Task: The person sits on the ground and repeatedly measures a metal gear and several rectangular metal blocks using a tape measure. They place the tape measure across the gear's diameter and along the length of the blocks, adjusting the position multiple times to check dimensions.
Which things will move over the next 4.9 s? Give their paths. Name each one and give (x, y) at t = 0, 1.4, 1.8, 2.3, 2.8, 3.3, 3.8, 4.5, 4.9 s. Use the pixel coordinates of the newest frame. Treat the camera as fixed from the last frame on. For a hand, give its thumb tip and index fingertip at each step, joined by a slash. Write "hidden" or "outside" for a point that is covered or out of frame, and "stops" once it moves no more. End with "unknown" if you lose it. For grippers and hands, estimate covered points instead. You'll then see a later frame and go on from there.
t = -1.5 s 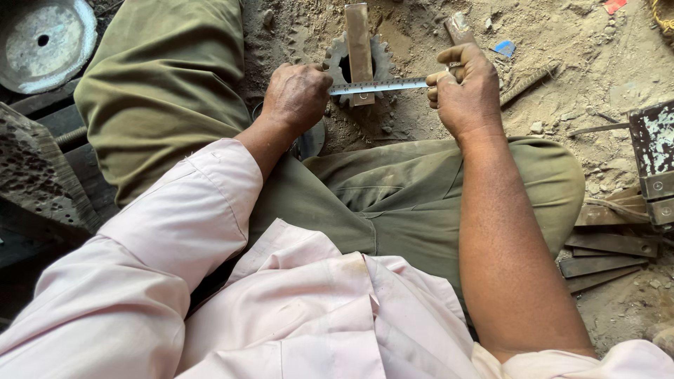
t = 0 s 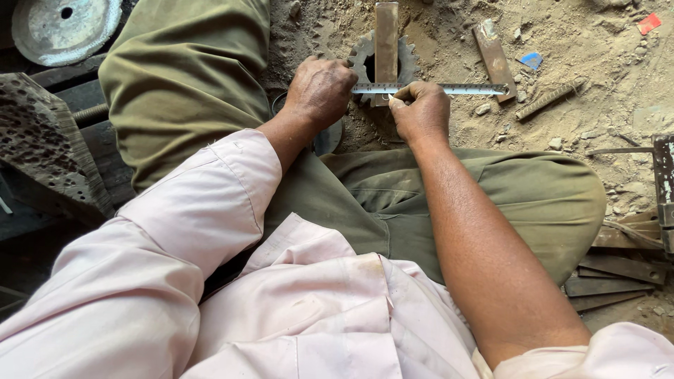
red tape measure: (405, 89) (404, 84) outside (415, 8) (410, 50) (415, 56) stops
flat rectangular metal bar: (386, 53) (386, 53) (385, 48) (362, 61) (367, 60) stops
small white chalk piece: (392, 98) (414, 78) hidden hidden hidden hidden hidden (481, 51) (425, 63)
left hand: (341, 86)/(347, 88) (343, 83)/(348, 84) (322, 30)/(314, 36) (335, 43)/(329, 38) (348, 36)/(346, 34) (349, 41)/(344, 40) (355, 45)/(350, 40) stops
right hand: (392, 102)/(394, 100) (420, 85)/(419, 80) (366, 95)/(397, 83) (383, 85)/(384, 55) (454, 78)/(472, 68) (434, 67)/(441, 56) (435, 67)/(442, 56) (469, 39)/(465, 36) (423, 71)/(425, 65)

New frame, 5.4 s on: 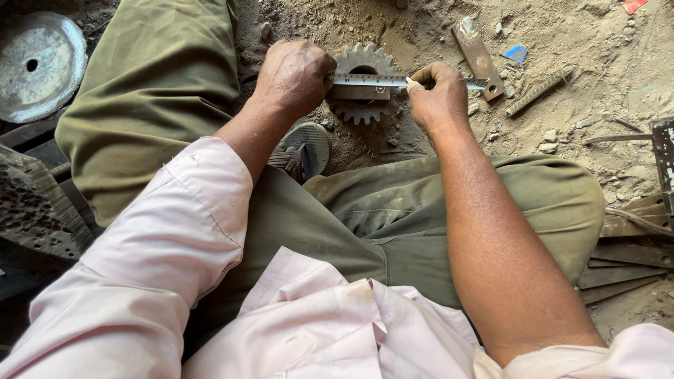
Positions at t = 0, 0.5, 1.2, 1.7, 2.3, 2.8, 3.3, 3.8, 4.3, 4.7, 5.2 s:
red tape measure: (388, 81) (387, 81) (383, 81) (380, 82) (379, 83) (379, 82) (377, 80) (388, 72) (248, 7) outside outside
flat rectangular metal bar: (352, 93) (350, 93) (347, 92) (344, 93) (345, 94) (346, 93) (344, 92) (348, 89) (330, 102) (323, 102) (631, 101)
small white chalk piece: (410, 81) (408, 82) (382, 91) (381, 90) (381, 90) (381, 90) (379, 91) (467, 35) hidden hidden hidden
left hand: (329, 82)/(325, 76) (328, 83)/(324, 76) (326, 81)/(323, 77) (324, 82)/(323, 79) (325, 82)/(323, 79) (326, 83)/(326, 77) (324, 79)/(325, 75) (322, 69)/(324, 71) (246, 63)/(243, 57) (272, 71)/(269, 63) (266, 73)/(261, 61)
right hand: (412, 89)/(412, 83) (411, 89)/(412, 84) (383, 97)/(385, 94) (382, 97)/(384, 94) (382, 97)/(384, 93) (384, 97)/(383, 97) (383, 99)/(381, 99) (464, 46)/(472, 41) (332, 124)/(334, 89) (325, 116)/(325, 101) (600, 96)/(611, 96)

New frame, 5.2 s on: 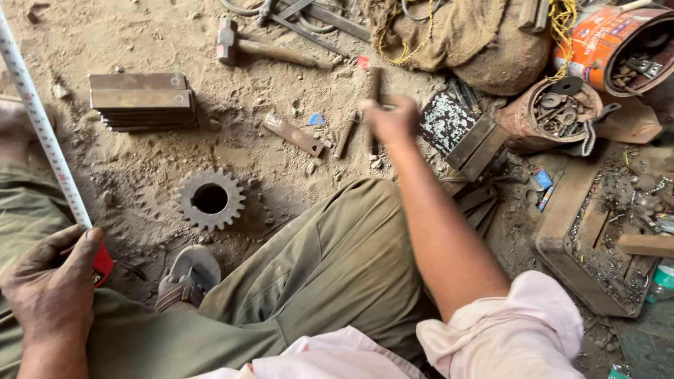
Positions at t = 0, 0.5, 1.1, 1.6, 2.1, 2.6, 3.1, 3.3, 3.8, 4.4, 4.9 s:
red tape measure: (44, 132) (71, 138) (72, 141) (49, 152) (165, 151) (232, 196) (227, 199) (228, 199) (217, 206) (218, 204) (224, 199)
flat rectangular metal bar: (374, 108) hidden hidden hidden (438, 155) stops
flat rectangular metal bar: (139, 99) (139, 99) (139, 99) (125, 113) (201, 219) (209, 220) (207, 219) (209, 219) (208, 221) (203, 225) (203, 223)
small white chalk piece: hidden hidden hidden hidden hidden hidden hidden hidden (260, 187) (252, 171) (271, 168)
left hand: (94, 237)/(86, 229) (109, 231)/(104, 224) (107, 227)/(105, 222) (92, 226)/(94, 222) (141, 237)/(136, 232) (171, 230)/(169, 229) (166, 231)/(162, 230) (167, 231)/(163, 229) (165, 234)/(162, 230) (165, 232)/(165, 230) (173, 229)/(165, 228)
right hand: (364, 109)/(372, 105) (435, 108)/(452, 108) (208, 116)/(205, 84) (162, 130)/(156, 111) (227, 220)/(213, 196) (284, 183)/(290, 173) (279, 172)/(279, 171) (282, 171)/(278, 171) (259, 194)/(258, 187) (255, 174)/(255, 169) (274, 172)/(271, 169)

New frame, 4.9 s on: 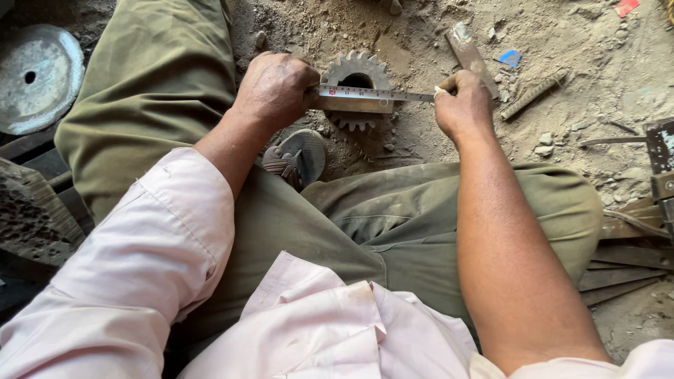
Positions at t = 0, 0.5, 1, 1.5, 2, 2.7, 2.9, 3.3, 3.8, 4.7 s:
small white chalk piece: (438, 89) (444, 79) (431, 92) (427, 95) (422, 97) (394, 104) (388, 107) (394, 108) (394, 109) (384, 105)
right hand: (439, 96)/(437, 91) (444, 84)/(445, 81) (429, 93)/(428, 87) (423, 93)/(421, 87) (420, 98)/(418, 93) (395, 113)/(397, 108) (388, 113)/(393, 111) (393, 116)/(398, 114) (392, 116)/(398, 114) (384, 113)/(387, 108)

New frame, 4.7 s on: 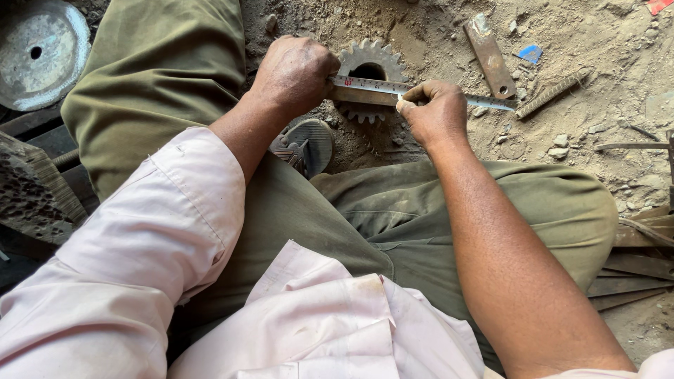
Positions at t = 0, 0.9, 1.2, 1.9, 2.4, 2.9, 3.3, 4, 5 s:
red tape measure: (396, 88) (395, 88) (394, 87) outside outside (408, 96) (406, 107) (398, 110) (398, 110)
flat rectangular metal bar: (361, 96) (362, 97) (360, 96) (346, 93) (362, 83) (367, 78) stops
left hand: (326, 84)/(326, 78) (327, 82)/(329, 78) (328, 84)/(329, 78) (290, 14)/(288, 18) (298, 28)/(293, 27) (330, 102)/(333, 101) (335, 115)/(339, 113) (343, 116)/(354, 111) (339, 115)/(354, 110)
right hand: (400, 107)/(403, 102) (399, 105)/(401, 106) (401, 107)/(402, 111) (356, 117)/(360, 81) (347, 102)/(363, 94) (422, 125)/(435, 116) (406, 116)/(409, 106) stops

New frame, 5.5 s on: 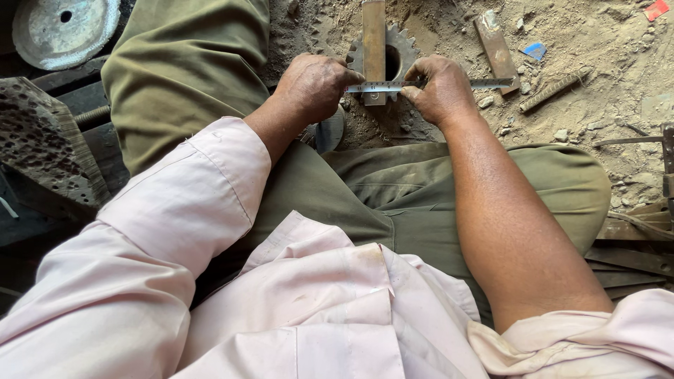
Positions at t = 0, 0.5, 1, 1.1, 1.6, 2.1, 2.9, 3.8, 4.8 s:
red tape measure: (400, 86) (399, 87) (398, 86) (398, 86) (398, 85) (396, 86) (398, 86) (396, 86) (315, 15)
left hand: (341, 84)/(361, 78) (340, 85)/(362, 78) (338, 86)/(361, 79) (338, 86)/(361, 80) (338, 86)/(361, 80) (337, 85)/(361, 79) (323, 91)/(356, 81) (325, 90)/(355, 80) (298, 28)/(310, 19)
right hand: (402, 95)/(408, 88) (400, 95)/(407, 86) (400, 94)/(407, 87) (399, 94)/(407, 87) (400, 94)/(407, 86) (399, 93)/(406, 85) (379, 102)/(381, 96) (377, 100)/(378, 99) (381, 98)/(383, 92)

